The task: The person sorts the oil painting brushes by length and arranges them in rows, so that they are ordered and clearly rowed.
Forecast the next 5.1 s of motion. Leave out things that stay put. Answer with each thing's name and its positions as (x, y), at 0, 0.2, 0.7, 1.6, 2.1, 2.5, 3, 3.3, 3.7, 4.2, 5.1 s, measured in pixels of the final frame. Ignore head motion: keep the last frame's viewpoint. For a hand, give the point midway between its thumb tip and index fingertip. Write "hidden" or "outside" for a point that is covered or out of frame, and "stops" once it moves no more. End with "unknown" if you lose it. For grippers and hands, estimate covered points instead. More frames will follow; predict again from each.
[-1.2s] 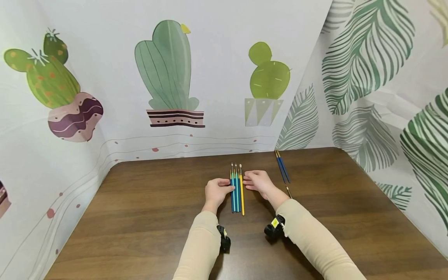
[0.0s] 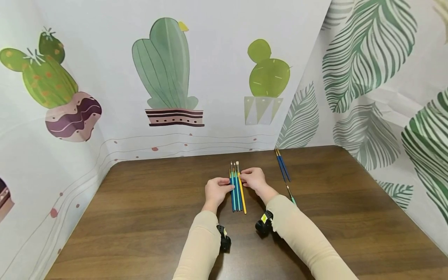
long yellow paintbrush: (242, 188) (242, 188) (242, 188) (253, 189) (264, 188) (273, 191) (286, 193) (294, 196) (301, 199) (304, 205) (303, 210)
right hand: (241, 175) (239, 174) (239, 174) (249, 173) (260, 173) (269, 175) (282, 176) (289, 178) (295, 181) (298, 187) (298, 193)

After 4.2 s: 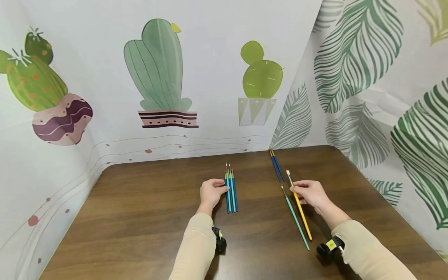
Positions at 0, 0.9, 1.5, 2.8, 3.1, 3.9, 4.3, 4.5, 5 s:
long yellow paintbrush: (299, 205) (298, 210) (299, 215) (297, 212) stops
right hand: (292, 187) (292, 193) (291, 196) (292, 189) (289, 185) (269, 177) (262, 177) (257, 177) (245, 178)

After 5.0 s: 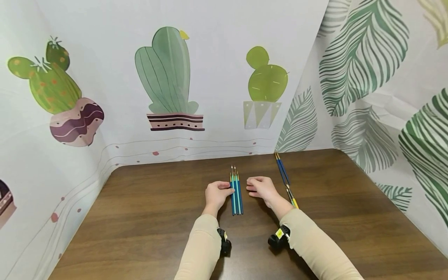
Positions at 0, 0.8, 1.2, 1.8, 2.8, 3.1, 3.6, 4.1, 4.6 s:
short blue paintbrush: (240, 193) (240, 193) (239, 192) (240, 194) (240, 189) (244, 189) (253, 187) (260, 185) (266, 183)
right hand: (250, 180) (243, 180) (240, 181) (237, 183) (240, 181) (245, 180) (254, 176) (261, 176) (267, 174)

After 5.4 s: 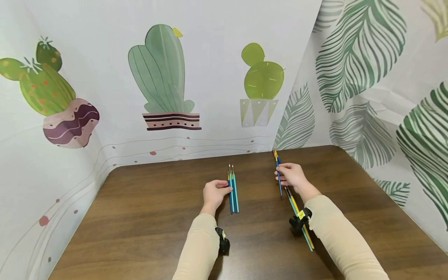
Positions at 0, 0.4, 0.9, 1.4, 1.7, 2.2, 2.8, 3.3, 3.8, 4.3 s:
short blue paintbrush: (279, 176) (286, 173) (288, 167) (287, 165) (286, 165) (285, 164) (284, 165) stops
right hand: (279, 167) (287, 164) stops

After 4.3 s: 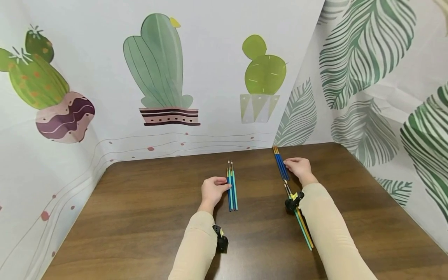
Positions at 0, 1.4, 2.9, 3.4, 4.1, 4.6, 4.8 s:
right hand: (287, 161) (261, 166) (237, 174) (232, 175) (234, 174) (236, 175) (238, 175)

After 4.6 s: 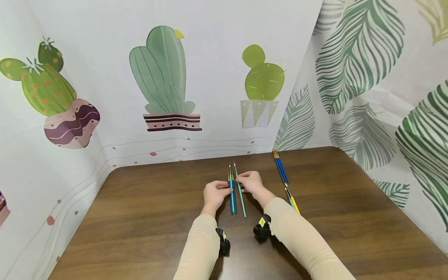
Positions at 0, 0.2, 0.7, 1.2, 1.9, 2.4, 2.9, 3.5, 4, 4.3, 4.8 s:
long mint-green paintbrush: (240, 191) (242, 191) (249, 190) (259, 191) (274, 193) (287, 196) (301, 202) (306, 208) (305, 212) (304, 214) (301, 215)
right hand: (238, 178) (239, 178) (247, 177) (257, 178) (272, 177) (281, 177) (293, 181) (298, 187) (298, 191) (298, 195) (297, 196)

